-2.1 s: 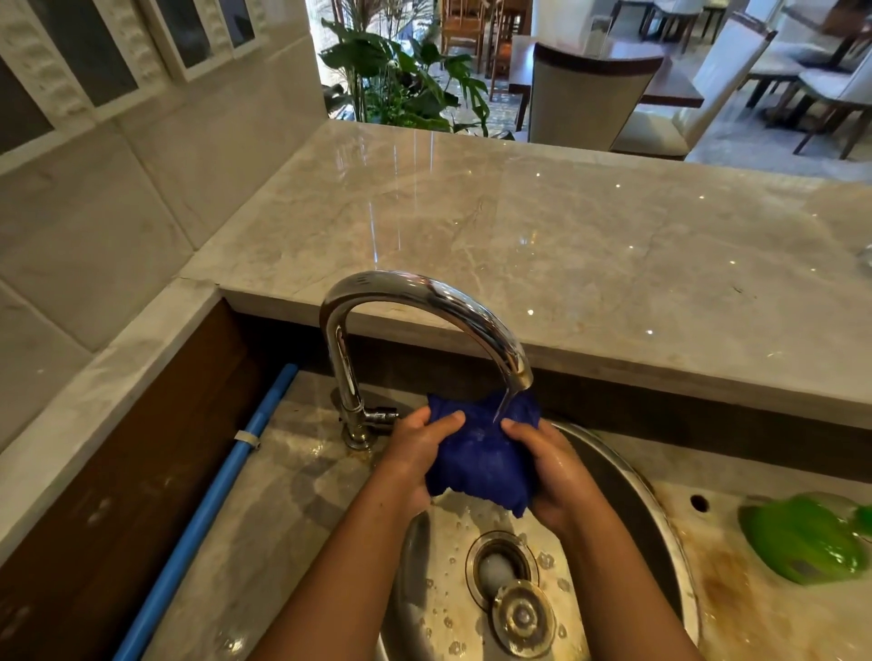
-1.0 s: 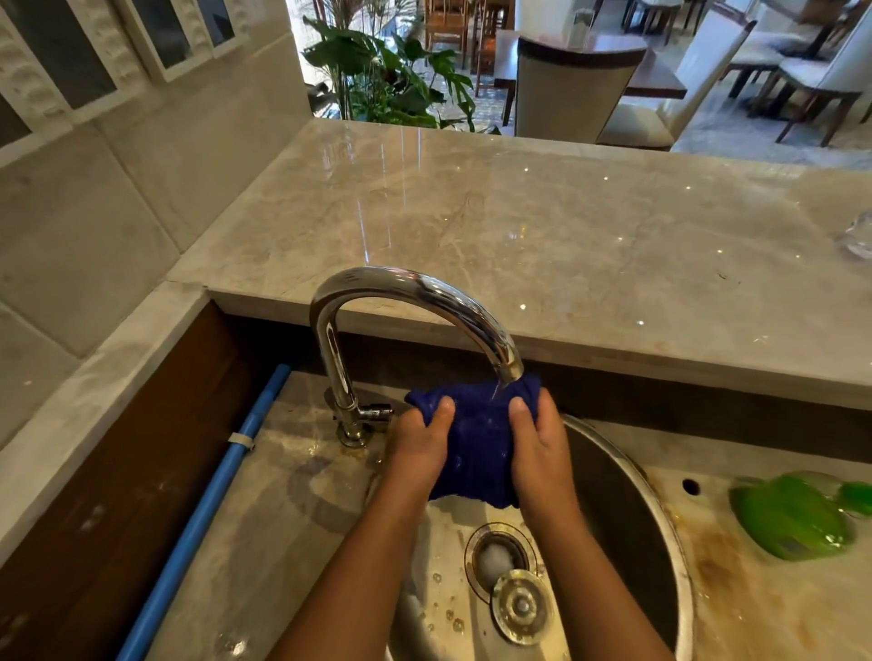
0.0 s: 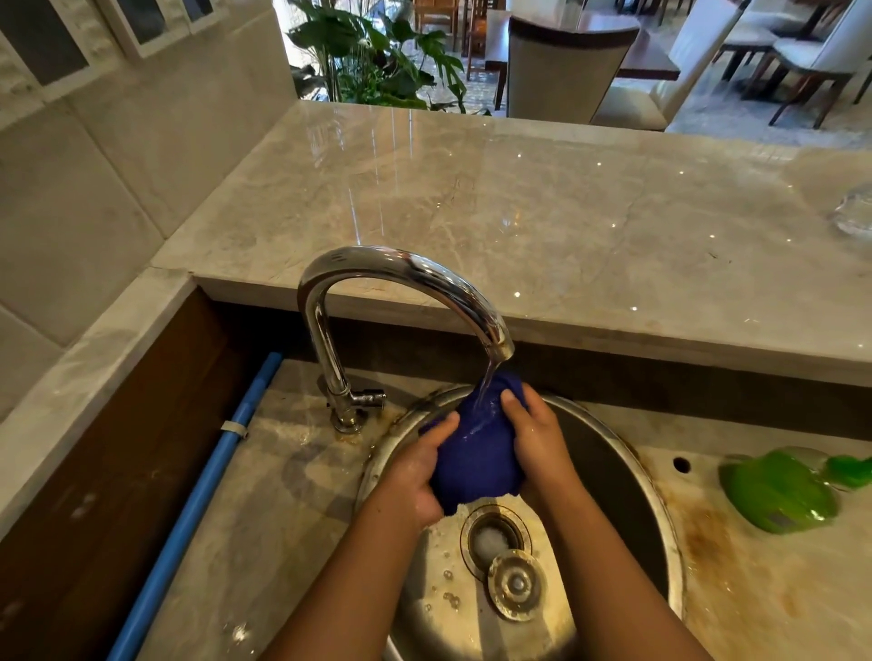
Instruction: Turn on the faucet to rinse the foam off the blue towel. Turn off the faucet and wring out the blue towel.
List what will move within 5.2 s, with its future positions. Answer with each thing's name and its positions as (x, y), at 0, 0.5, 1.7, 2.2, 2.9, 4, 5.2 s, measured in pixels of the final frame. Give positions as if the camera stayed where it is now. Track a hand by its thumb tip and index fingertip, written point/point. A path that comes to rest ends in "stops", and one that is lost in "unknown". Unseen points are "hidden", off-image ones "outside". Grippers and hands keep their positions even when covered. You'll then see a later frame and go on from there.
blue towel: (478, 447) (470, 453) (428, 479) (406, 483) (386, 491) (512, 512) (521, 492)
left hand: (467, 417)/(477, 427) (437, 407)/(449, 415) (425, 456)/(426, 435) (398, 462)/(404, 441) (382, 471)/(388, 444) (474, 492)/(479, 460) (487, 480)/(493, 433)
right hand: (503, 392)/(489, 384) (497, 404)/(489, 396) (384, 400)/(387, 369) (382, 396)/(372, 391) (414, 384)/(404, 413) (571, 493)/(556, 469) (568, 515)/(563, 447)

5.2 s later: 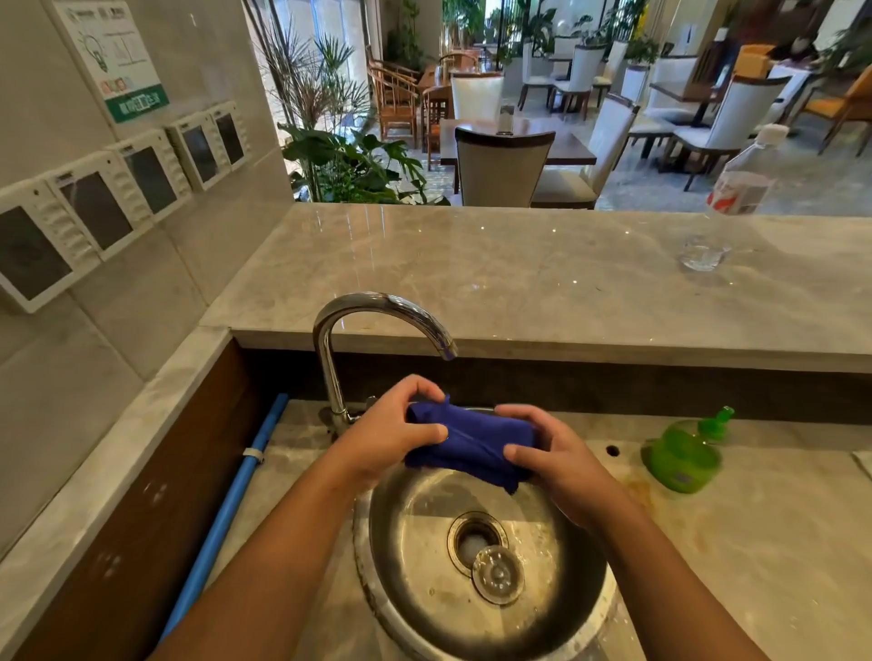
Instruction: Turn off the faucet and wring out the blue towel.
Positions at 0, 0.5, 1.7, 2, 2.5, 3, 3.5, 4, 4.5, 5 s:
blue towel: (470, 442) (480, 421) (516, 388) (512, 380) (498, 415) (486, 416) (482, 416) (506, 410) (483, 408) (488, 414)
left hand: (446, 433)/(448, 403) (485, 390)/(507, 366) (544, 326)/(529, 331) (551, 335)/(537, 334) (520, 364)/(520, 372) (511, 358)/(512, 377) (498, 364)/(500, 380) (515, 332)/(515, 357) (507, 327)/(505, 360) (509, 353)/(508, 374)
right hand: (502, 455)/(496, 413) (464, 443)/(450, 419) (532, 381)/(471, 403) (502, 387)/(447, 391) (487, 435)/(491, 448) (468, 435)/(475, 448) (464, 435)/(475, 432) (516, 404)/(477, 440) (467, 426)/(462, 441) (466, 436)/(468, 449)

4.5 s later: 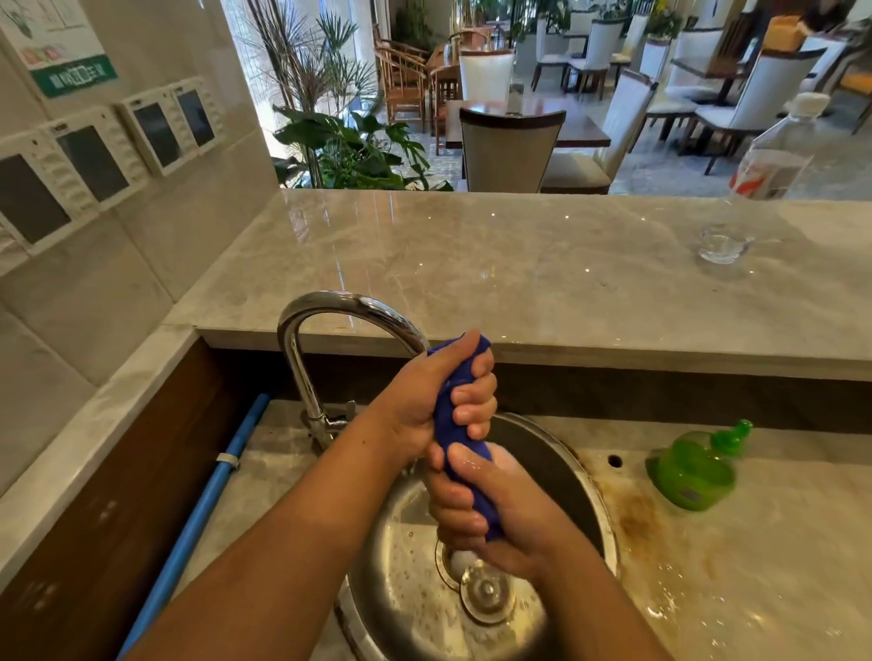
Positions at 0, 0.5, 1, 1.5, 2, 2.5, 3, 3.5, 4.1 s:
blue towel: (456, 431) (469, 431) (452, 447) (452, 443) (436, 454) (429, 478) (417, 485) (412, 511) (415, 520)
left hand: (488, 336)/(484, 374) (494, 362)/(490, 388) (469, 383)/(471, 406) (466, 378)/(468, 402) (417, 377)/(453, 395) (411, 463)/(429, 436) (388, 463)/(413, 441) (370, 466)/(403, 450) (387, 511)/(402, 477)
right hand: (435, 452)/(430, 469) (443, 455)/(447, 468) (432, 465)/(445, 465) (432, 469)/(444, 473) (426, 511)/(450, 466) (434, 517)/(441, 490) (428, 513)/(422, 507) (436, 503)/(415, 522) (462, 491)/(417, 515)

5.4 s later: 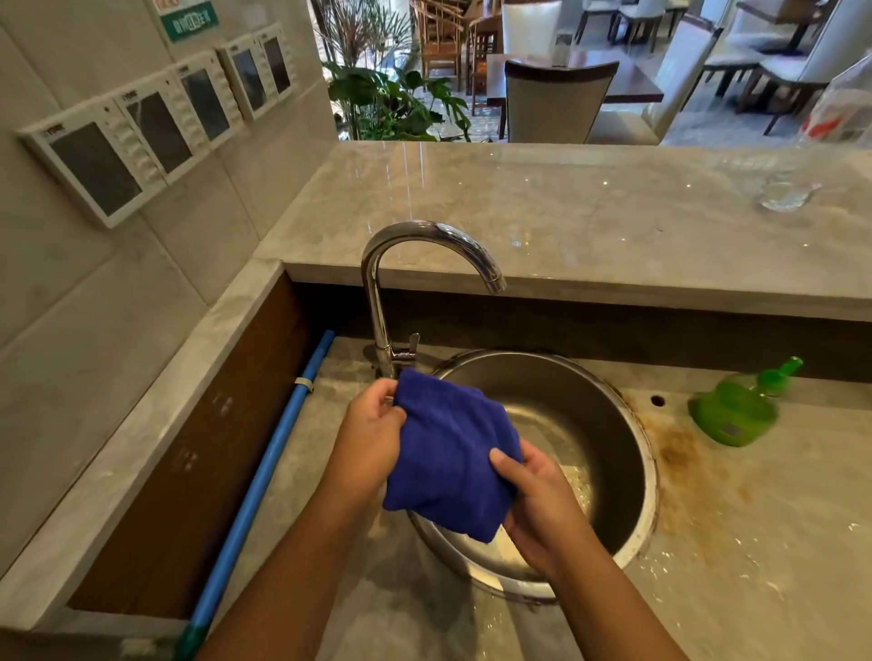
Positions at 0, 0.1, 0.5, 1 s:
blue towel: (451, 454) (458, 453) (435, 476) (349, 557)
left hand: (402, 404)/(411, 380) (413, 400)/(422, 384) (425, 442)/(417, 409) (317, 544)/(320, 522)
right hand: (486, 454)/(482, 431) (484, 452)/(491, 420) (476, 454)/(444, 455) (381, 533)/(386, 511)

